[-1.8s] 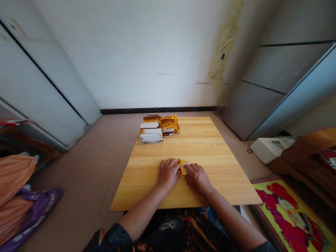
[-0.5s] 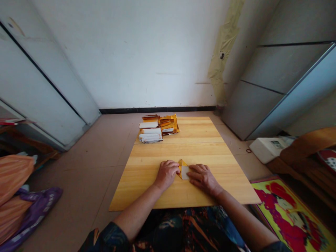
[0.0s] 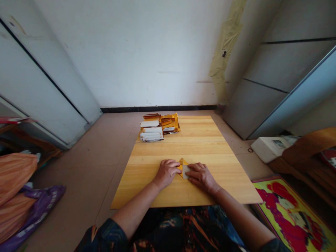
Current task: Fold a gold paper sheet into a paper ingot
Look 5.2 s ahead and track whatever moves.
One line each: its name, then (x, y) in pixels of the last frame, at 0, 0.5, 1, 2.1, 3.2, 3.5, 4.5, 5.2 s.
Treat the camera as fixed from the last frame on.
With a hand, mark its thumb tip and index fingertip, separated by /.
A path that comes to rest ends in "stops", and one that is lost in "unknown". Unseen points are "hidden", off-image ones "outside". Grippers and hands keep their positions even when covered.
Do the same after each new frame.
left hand: (177, 171)/(181, 174) (175, 171)/(181, 173) (176, 170)/(178, 171) (177, 168)/(179, 169) (176, 168)/(179, 170) (176, 169)/(180, 172) (173, 177)/(181, 179) (172, 179)/(182, 179)
right hand: (189, 179)/(186, 175) (186, 175)/(180, 171) (185, 176)/(181, 172) (184, 176)/(180, 172) (184, 184)/(180, 182) (192, 178)/(185, 172) (186, 179)/(184, 179) (184, 178)/(182, 179)

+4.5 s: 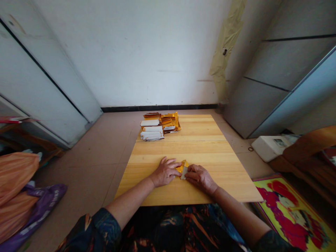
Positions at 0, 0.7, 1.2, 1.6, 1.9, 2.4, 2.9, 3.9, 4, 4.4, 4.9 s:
right hand: (186, 177)/(185, 178) (185, 176)/(182, 177) (186, 171)/(187, 174) (185, 172)/(187, 173) (186, 172)/(187, 173) (187, 168)/(188, 171) (188, 177)/(182, 176) (188, 174)/(188, 166) (189, 173)/(189, 166) (195, 172)/(191, 165) (191, 170)/(190, 164)

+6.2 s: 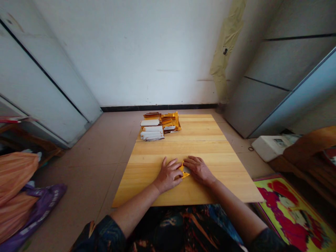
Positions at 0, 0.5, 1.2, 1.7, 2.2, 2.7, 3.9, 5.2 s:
gold foil paper sheet: (184, 170) (182, 169) (181, 169) (184, 169) (184, 169) (184, 172) (183, 189) (184, 189)
left hand: (181, 178)/(182, 177) (175, 174)/(180, 175) (179, 172)/(182, 174) (180, 174)/(186, 175) (180, 176)/(185, 176) (179, 184)/(184, 175) (186, 204)/(183, 197) (187, 200)/(181, 197)
right hand: (189, 169)/(182, 164) (189, 170)/(183, 167) (187, 167)/(184, 169) (187, 163)/(182, 165) (189, 180)/(185, 176) (187, 185)/(185, 177) (187, 202)/(186, 193) (190, 200)/(186, 191)

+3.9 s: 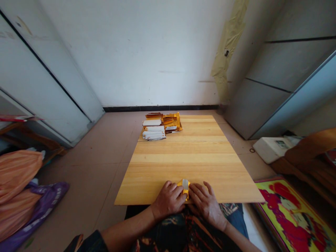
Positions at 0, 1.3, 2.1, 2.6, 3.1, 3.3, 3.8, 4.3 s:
gold foil paper sheet: (184, 188) (185, 189) hidden hidden (187, 157) stops
smartphone: hidden hidden hidden hidden hidden hidden outside (237, 163)
left hand: (187, 203)/(184, 196) (188, 199)/(183, 197) (230, 160)/(238, 157) (267, 185)/(283, 183) (266, 188)/(280, 186) (291, 208)/(305, 203) (314, 180)/outside (227, 148)/(246, 155)

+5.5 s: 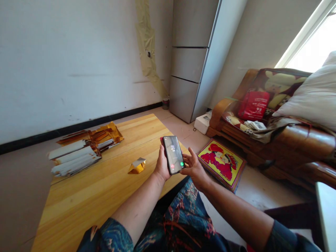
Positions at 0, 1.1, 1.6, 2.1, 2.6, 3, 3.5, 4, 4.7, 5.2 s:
smartphone: (174, 154) (174, 158) (173, 160) (160, 148) (151, 147) (151, 152) (151, 154) (152, 153) (153, 155) (153, 157)
left hand: (163, 145)/(180, 145) (162, 147)/(182, 148) (161, 148)/(182, 148) (145, 140)/(167, 139) (135, 140)/(158, 138) (133, 145)/(158, 142) (134, 146)/(158, 143) (135, 146)/(159, 144) (139, 148)/(163, 145) (139, 150)/(160, 145)
right hand: (179, 171)/(188, 147) (179, 163)/(185, 146) (185, 146)/(179, 152) (172, 157)/(168, 144) (159, 162)/(162, 140) (163, 170)/(163, 144) (162, 171)/(164, 145) (162, 171)/(165, 145) (158, 167)/(167, 146) (156, 169)/(166, 148)

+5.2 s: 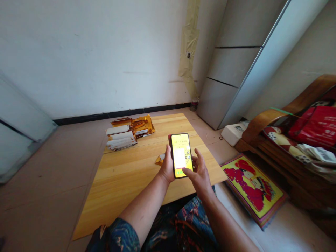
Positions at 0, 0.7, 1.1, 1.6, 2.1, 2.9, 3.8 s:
right hand: (183, 168)/(194, 150) (188, 173)/(193, 152) (185, 168)/(191, 153) (184, 168)/(191, 153) stops

